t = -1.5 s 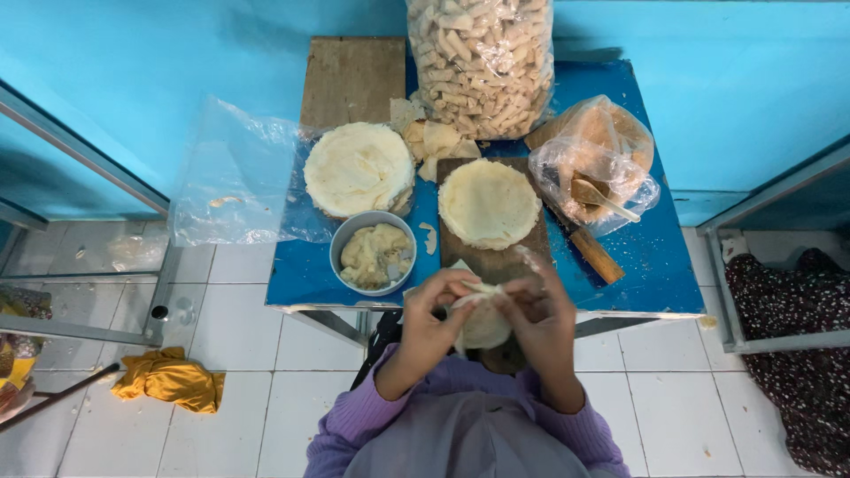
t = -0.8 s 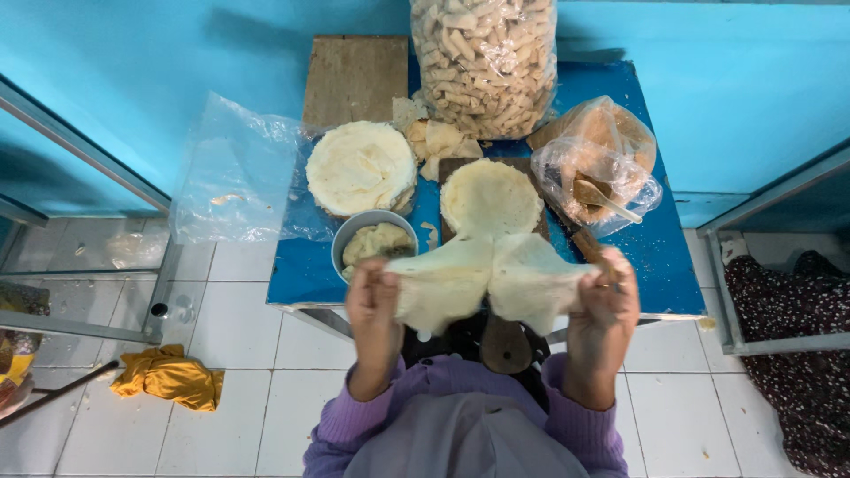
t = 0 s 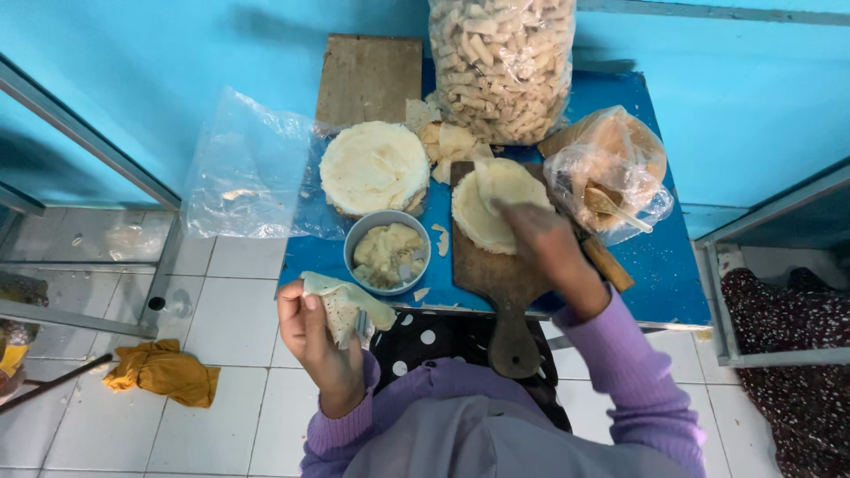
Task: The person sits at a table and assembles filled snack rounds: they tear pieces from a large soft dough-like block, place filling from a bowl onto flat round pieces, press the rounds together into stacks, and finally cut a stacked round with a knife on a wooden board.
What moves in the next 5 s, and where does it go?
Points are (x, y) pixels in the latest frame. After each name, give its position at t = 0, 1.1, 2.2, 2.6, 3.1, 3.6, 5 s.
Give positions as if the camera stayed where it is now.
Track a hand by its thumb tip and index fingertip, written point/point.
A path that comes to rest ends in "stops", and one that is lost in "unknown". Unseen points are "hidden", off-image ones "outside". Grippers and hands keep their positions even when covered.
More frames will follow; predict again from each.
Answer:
thin round pastry wrapper: (348, 307) (447, 325) (497, 205) stops
left hand: (308, 297)/(312, 288) (454, 308)/(453, 299) (461, 173)/(469, 162) (413, 162)/(408, 147) (371, 218)/(372, 172) (324, 206)/(321, 179) (361, 196)/(335, 137)
right hand: (516, 223)/(495, 199) (508, 281)/(503, 222) (535, 185)/(543, 147) (513, 230)/(493, 195) (439, 207)/(415, 170) (387, 195)/(353, 170) (411, 112)/(409, 83)

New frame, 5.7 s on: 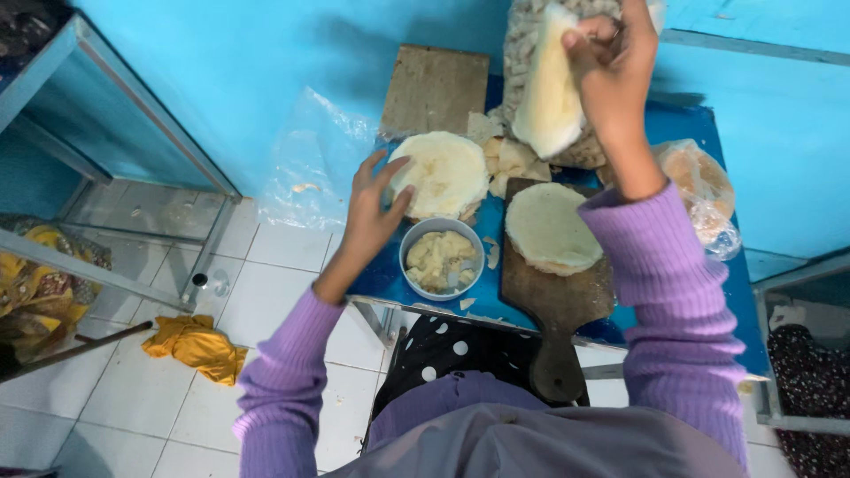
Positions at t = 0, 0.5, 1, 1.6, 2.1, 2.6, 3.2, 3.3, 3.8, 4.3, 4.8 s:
thin round pastry wrapper: (552, 82) (541, 277) (539, 283) (521, 299) (497, 290) (439, 273) (510, 298) (525, 312) (568, 308) (549, 332) (562, 360)
thin round pastry wrapper: hidden hidden hidden hidden (591, 315) (614, 331) (586, 288) (582, 281) (601, 291) stops
left hand: (411, 189)/(405, 156) (482, 272)/(522, 260) (492, 304)/(522, 294) (481, 302)/(506, 291) (455, 279)/(484, 261) (386, 286)/(410, 253) (450, 302)/(481, 280) (465, 299)/(495, 284) (550, 341)/(555, 353) (528, 334)/(527, 322) (561, 348)/(564, 344)
right hand: (569, 37)/outside (544, 347)/(546, 338) (531, 318)/(545, 307) (553, 313)/(578, 277) (617, 309)/(641, 280) (644, 303)/(668, 283) (552, 333)/(588, 276) (549, 327)/(587, 271) (580, 315)/(609, 310) (542, 346)/(567, 333) (581, 352)/(625, 314)

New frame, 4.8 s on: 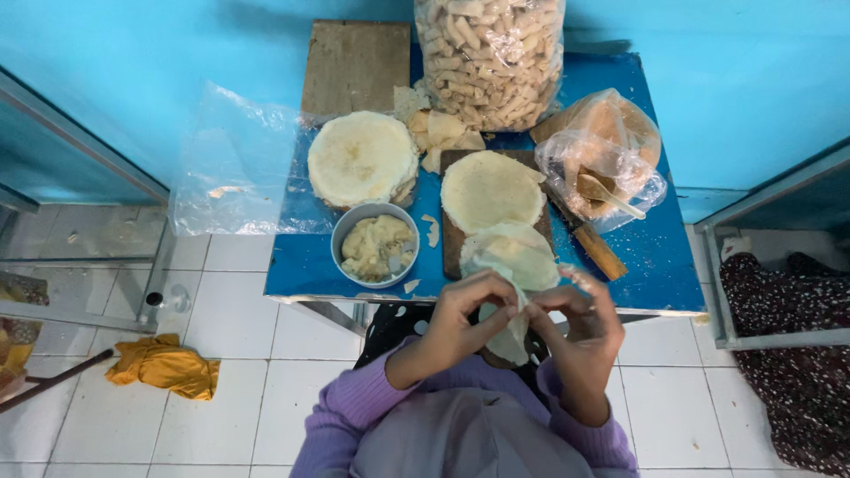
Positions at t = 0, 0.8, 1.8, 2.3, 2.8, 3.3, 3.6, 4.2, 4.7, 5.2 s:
thin round pastry wrapper: (511, 323) (502, 295) (489, 315) (496, 314) (530, 292) (578, 292) (532, 164) (492, 193) stops
thin round pastry wrapper: hidden hidden hidden hidden (446, 280) (344, 313) (337, 328) (343, 332) stops
left hand: (509, 311)/(511, 307) (481, 289)/(471, 291) (485, 301)/(473, 295) (490, 322)/(482, 293) (393, 274)/(394, 282) (271, 303)/(290, 310) (265, 305)/(284, 314) (285, 305)/(302, 315) (295, 304)/(310, 313) (297, 302)/(312, 311)
right hand: (529, 312)/(565, 269) (518, 305)/(540, 268) (500, 308)/(518, 280) (487, 316)/(514, 255) (563, 281)/(585, 250) (606, 260)/(635, 226) (559, 144)/(570, 104) (518, 226)/(502, 206) (523, 182)/(522, 150) (528, 171)/(529, 139)

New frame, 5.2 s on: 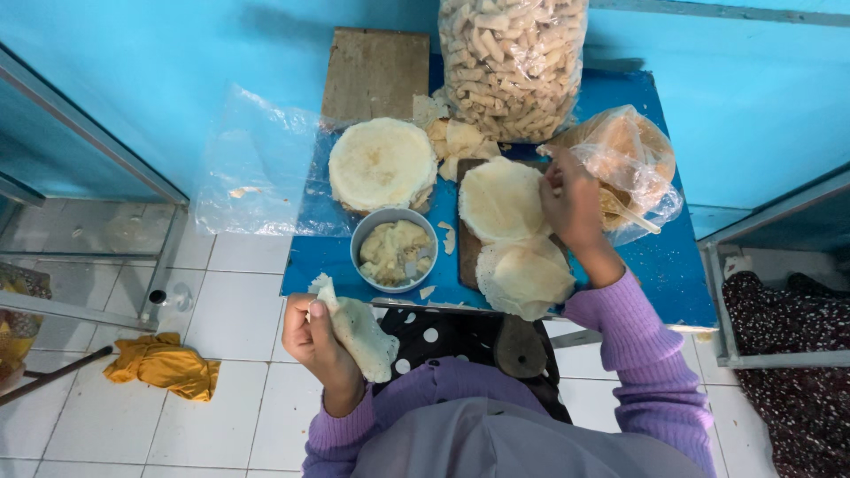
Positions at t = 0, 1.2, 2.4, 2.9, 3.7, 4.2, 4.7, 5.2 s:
thin round pastry wrapper: (360, 333) (523, 204) stops
thin round pastry wrapper: (523, 276) (523, 276) (534, 260) (508, 281) (520, 297) (541, 299) (565, 297) (582, 286)
left hand: (315, 301)/(328, 310) (490, 169)/(483, 158) (495, 299)/(513, 285) (473, 302)/(495, 291) (458, 298)/(483, 279) (449, 292)/(477, 278) (435, 284)/(466, 273) (423, 275)/(457, 257)
right hand: (542, 181)/(545, 150) (561, 196)/(570, 146) (546, 263)/(565, 244) (496, 311)/(525, 287) (561, 277)/(581, 255) (593, 275)/(620, 264) (631, 275)/(668, 267) (648, 273)/(681, 262)

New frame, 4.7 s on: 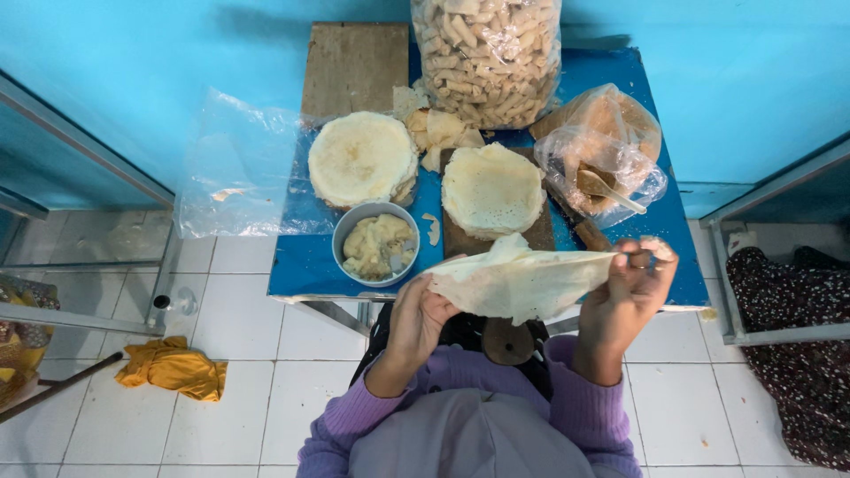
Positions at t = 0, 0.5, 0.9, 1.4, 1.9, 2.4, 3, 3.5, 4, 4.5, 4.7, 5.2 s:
thin round pastry wrapper: (538, 281) (553, 270) (517, 279) (538, 274) (572, 256) (529, 237) (492, 185) (489, 192) (491, 188) (494, 185) (494, 185) hidden
thin round pastry wrapper: (465, 281) (456, 270) (449, 279) (455, 280) (504, 281) (496, 283) (496, 283) (496, 283) (496, 283) (501, 286) (503, 268) (496, 195)
left hand: (425, 274)/(455, 262) (411, 266)/(444, 247) (441, 290)/(432, 248) (431, 274)/(408, 238) (519, 283)/(508, 249) (487, 222)/(486, 211) (464, 162)/(459, 160) (476, 151)/(458, 145) (469, 242)/(456, 236) (495, 264)/(490, 253) (493, 242)/(483, 235) (476, 169)/(479, 151)
right hand: (614, 256)/(648, 246) (631, 253)/(663, 240) (543, 284)/(548, 250) (555, 274)/(573, 239) (593, 250)/(599, 204) (566, 232)/(579, 178) (530, 166)/(531, 137) (515, 195)/(508, 157) (508, 224)/(496, 191) (509, 276)/(507, 226) (520, 260)/(519, 213) (525, 168)/(522, 127)

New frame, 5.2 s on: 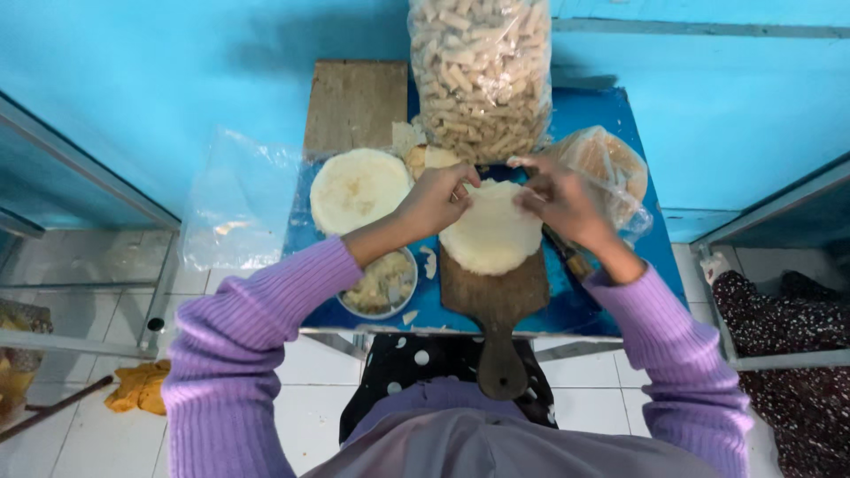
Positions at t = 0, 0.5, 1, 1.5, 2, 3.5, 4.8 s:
wooden-handled knife: (568, 256) (569, 264) (570, 271) (605, 297) (525, 246) (496, 239) (501, 250)
left hand: (471, 201)/(475, 185) (465, 210)/(483, 192) (484, 279)/(484, 268) (477, 293)/(475, 273) (506, 308)/(500, 276) (482, 252)/(454, 216) (475, 254)/(448, 218)
right hand: (518, 201)/(515, 163) (523, 217)/(527, 175) (570, 299)/(588, 254) (613, 323)/(609, 280) (532, 267)/(532, 232) (503, 270)/(495, 236) (515, 290)/(507, 255)

